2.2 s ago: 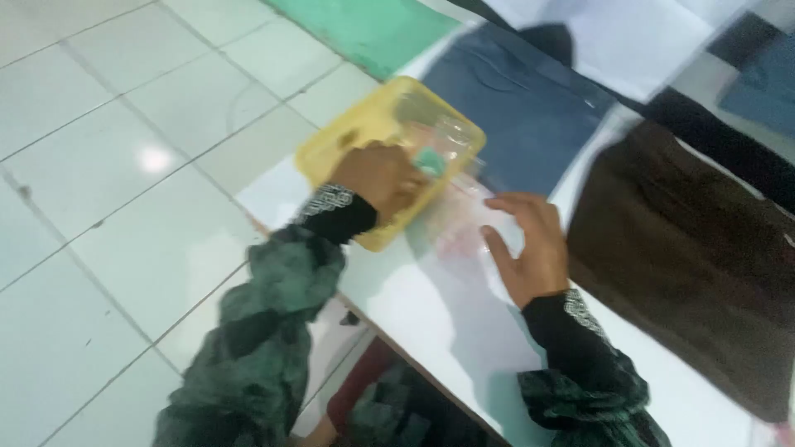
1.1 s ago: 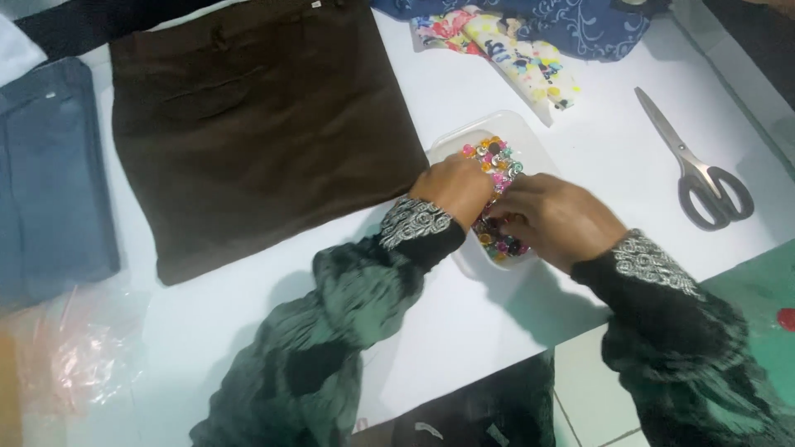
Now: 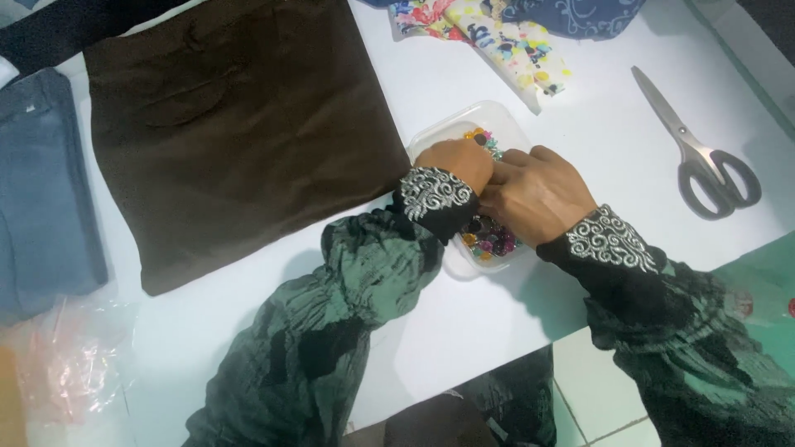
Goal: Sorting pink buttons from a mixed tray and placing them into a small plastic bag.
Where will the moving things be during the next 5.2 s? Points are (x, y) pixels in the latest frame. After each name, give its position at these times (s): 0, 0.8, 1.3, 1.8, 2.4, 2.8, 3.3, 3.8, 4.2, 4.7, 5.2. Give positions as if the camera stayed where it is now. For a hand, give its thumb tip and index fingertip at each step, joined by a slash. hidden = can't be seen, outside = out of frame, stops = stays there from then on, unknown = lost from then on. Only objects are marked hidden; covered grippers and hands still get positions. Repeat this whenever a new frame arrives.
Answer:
pink button: hidden (304, 257) (291, 274) stops
pink button: hidden hidden hidden hidden hidden hidden (504, 177) (358, 249) (330, 277) hidden hidden
left hand: (482, 162)/(474, 176) (316, 263)/(318, 255) (416, 257)/(426, 250) (486, 234)/(519, 223) (470, 196)/(470, 202) (478, 201)/(470, 200) (467, 169)/(488, 163) (300, 245)/(299, 229) (305, 274)/(306, 259) (426, 215)/(435, 202) (477, 176)/(477, 180)
right hand: (484, 206)/(488, 202) (354, 293)/(356, 290) (516, 224)/(509, 215) (497, 180)/(488, 175) (506, 223)/(501, 211) (493, 218)/(483, 206) (506, 189)/(486, 178) (359, 258)/(344, 245) (338, 273)/(324, 262) (446, 194)/(441, 182) (492, 201)/(498, 189)

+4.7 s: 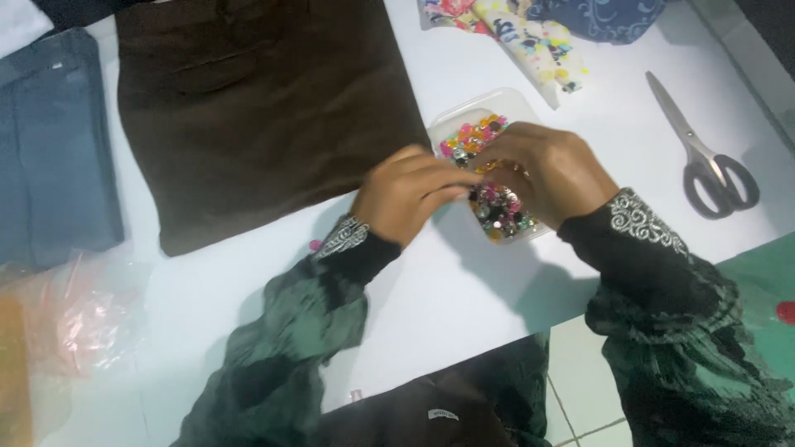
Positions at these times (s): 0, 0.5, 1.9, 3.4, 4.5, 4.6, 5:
left hand: (467, 191)/(477, 178) (502, 167)/(499, 171) (498, 151)/(510, 133) (477, 142)/(468, 153) (494, 145)/(500, 146) (499, 139)/(503, 137) (494, 127)/(499, 114)
right hand: (481, 175)/(478, 163) (519, 189)/(526, 178) (530, 171)/(527, 165) (510, 175)/(498, 170) (526, 144)/(514, 140) (512, 146)/(501, 139) (501, 146)/(493, 143)

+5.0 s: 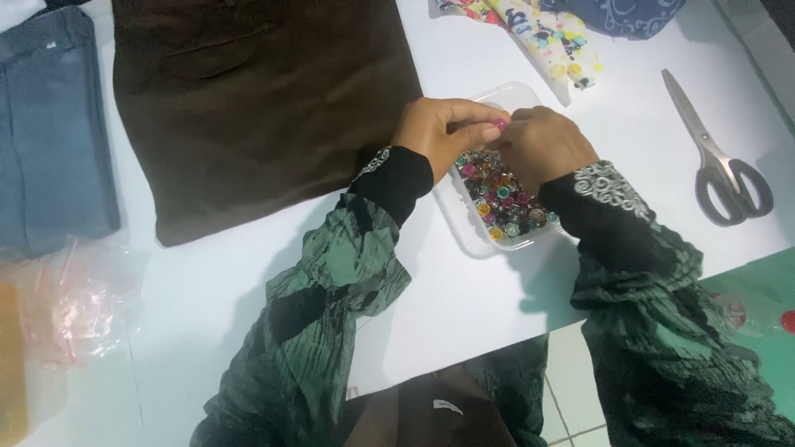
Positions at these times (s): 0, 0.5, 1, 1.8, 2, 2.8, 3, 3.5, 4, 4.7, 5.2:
pink button: (499, 125) (490, 114) (342, 182) (308, 245) stops
left hand: (498, 127)/(505, 113) (485, 121)/(493, 108) (339, 190)/(348, 175) (313, 260)/(309, 226) (313, 262)/(309, 227) (305, 253)/(303, 225) (303, 254)/(301, 225) (299, 253)/(296, 224) (292, 237)/(293, 219) stops
right hand: (505, 145)/(497, 142) (517, 137)/(501, 128) (507, 150)/(493, 142) (337, 222)/(317, 219) (341, 218)/(324, 228) (338, 232)/(342, 220) (341, 231)/(338, 221) (343, 225)/(340, 222) (342, 224)/(339, 222) (352, 218)/(348, 221) (367, 222)/(356, 229)

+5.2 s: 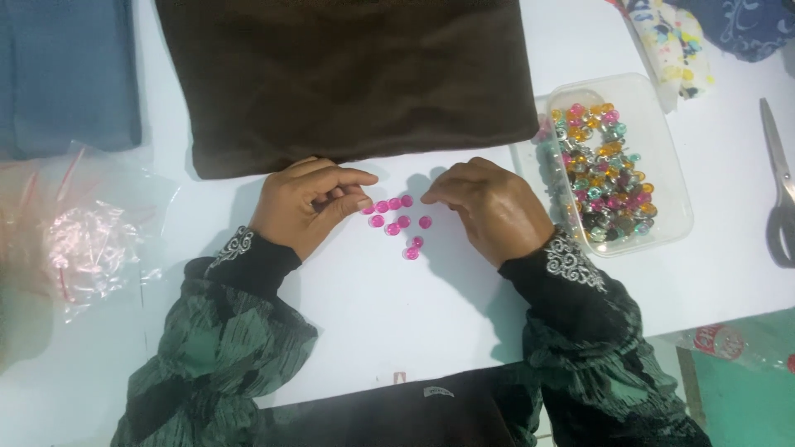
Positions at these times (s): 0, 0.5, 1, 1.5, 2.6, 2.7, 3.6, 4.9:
left hand: (368, 196)/(371, 183) (406, 238)/(396, 171) (417, 251)/(417, 173) (412, 265)/(413, 180) (392, 253)/(399, 172) (390, 255)/(397, 171) (389, 251)/(395, 167) (390, 227)/(392, 168)
right hand: (447, 196)/(434, 201) (440, 200)/(433, 198) (438, 190)/(428, 186) (463, 200)/(445, 185) (410, 257)/(401, 250) (406, 261)/(396, 255) (404, 203)/(402, 199) (391, 221)/(388, 210)

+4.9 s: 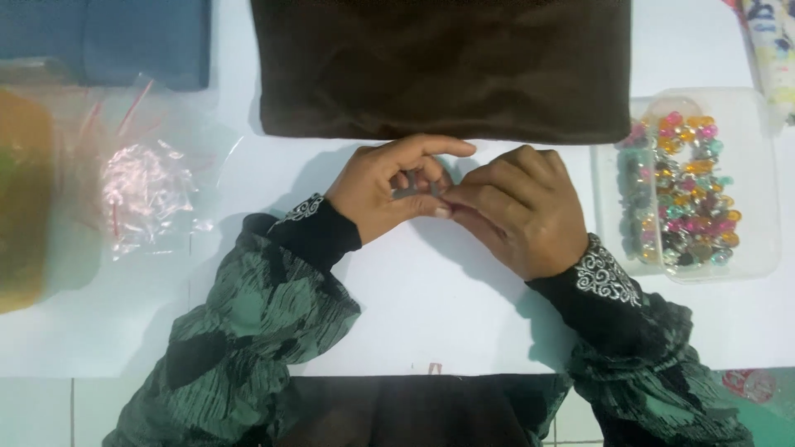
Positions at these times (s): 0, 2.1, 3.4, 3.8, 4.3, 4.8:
small clear zip bag: hidden hidden (110, 240) (324, 119) outside (148, 191)
left hand: (451, 213)/(465, 151) (341, 229)/(320, 195) (93, 252)/(59, 225) (271, 135)/(278, 113) outside (150, 182)/(127, 159)
right hand: (451, 208)/(451, 195) (503, 222)/(514, 201) (148, 195)/(150, 191) (355, 174)/(356, 171) (143, 217)/(132, 212) (287, 189)/(286, 105)

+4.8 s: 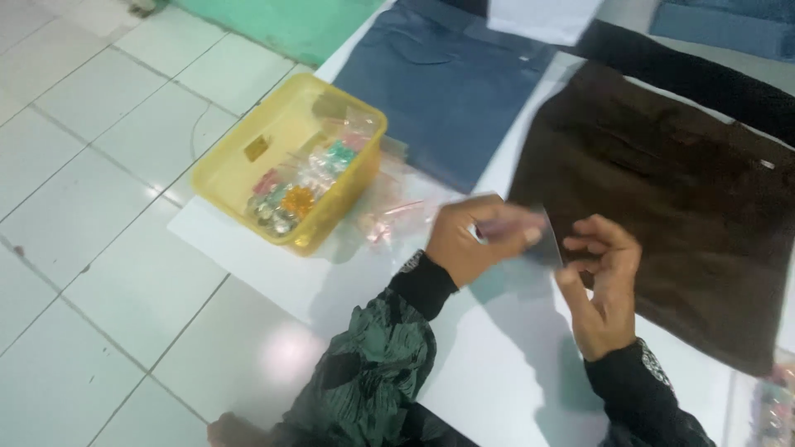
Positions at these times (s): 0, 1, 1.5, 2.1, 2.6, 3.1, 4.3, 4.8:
small clear zip bag: (528, 236) (584, 300) (578, 305) (575, 309) (581, 290) (563, 304) (624, 315) (624, 309)
left hand: (534, 233)/(532, 219) (595, 302)/(578, 295) (587, 306)/(576, 301) (575, 323)/(595, 288) (570, 295)/(586, 262) (586, 310)/(602, 283) (653, 347)/(659, 319) (652, 339)/(650, 310)
right hand: (560, 268)/(583, 228) (597, 316)/(607, 304) (584, 325)/(589, 322) (574, 332)/(586, 320) (609, 315)/(603, 316) (557, 326)/(558, 312) (665, 365)/(663, 354) (685, 325)/(681, 312)

